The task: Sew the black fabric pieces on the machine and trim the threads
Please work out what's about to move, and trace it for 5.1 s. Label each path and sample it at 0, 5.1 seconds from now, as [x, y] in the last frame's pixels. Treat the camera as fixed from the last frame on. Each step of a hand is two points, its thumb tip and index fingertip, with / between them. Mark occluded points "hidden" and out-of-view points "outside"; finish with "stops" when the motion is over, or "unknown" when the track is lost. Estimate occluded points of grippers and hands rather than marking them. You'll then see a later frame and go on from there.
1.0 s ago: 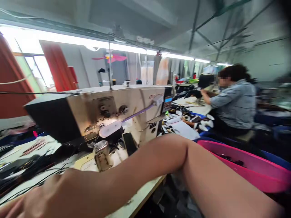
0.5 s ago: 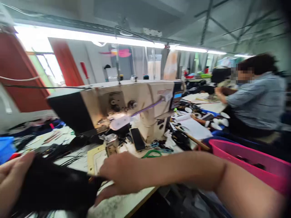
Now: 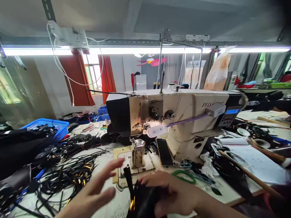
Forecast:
black fabric piece: [145, 202] [138, 154]
right hand: [155, 211]/[148, 201] [143, 152]/[144, 155]

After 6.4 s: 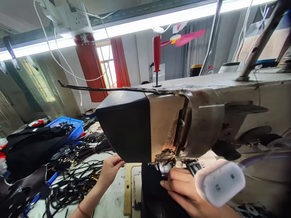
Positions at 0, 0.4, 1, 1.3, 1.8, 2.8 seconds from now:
black fabric piece: [155, 194] [155, 196] [157, 198] [157, 200] [159, 201] [159, 194]
left hand: [124, 161]/[124, 164] [130, 165]/[130, 169] [139, 179]/[146, 181] [142, 181]/[144, 185] [143, 180]/[142, 180] [150, 167]/[150, 167]
right hand: [169, 188]/[162, 187] [169, 189]/[160, 186] [169, 190]/[163, 190] [170, 191]/[163, 190] [175, 190]/[165, 196] [176, 189]/[166, 186]

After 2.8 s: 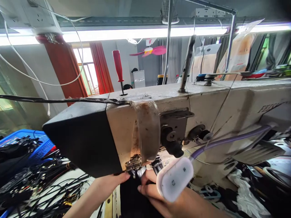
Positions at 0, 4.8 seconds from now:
black fabric piece: [135, 200] [141, 210]
left hand: [128, 173]/[128, 173] outside
right hand: [151, 189]/[141, 189] [144, 187]/[143, 185]

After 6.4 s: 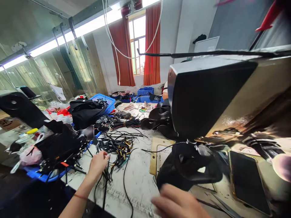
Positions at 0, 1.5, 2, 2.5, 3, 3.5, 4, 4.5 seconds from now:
bunch of black straps: [106, 179] [120, 205] [111, 174] [107, 171] [104, 177] [97, 170] stops
left hand: [109, 156]/[106, 157] [119, 137]/[120, 138] [104, 118]/[106, 119] [99, 119]/[101, 119] [92, 146]/[92, 147] [95, 152]/[94, 152] stops
right hand: [161, 204]/[154, 199] [115, 158]/[116, 163] [120, 202]/[116, 200] [117, 212]/[114, 206] [123, 196]/[125, 204] [125, 140]/[120, 140] [138, 125]/[140, 125] [125, 129]/[126, 126]

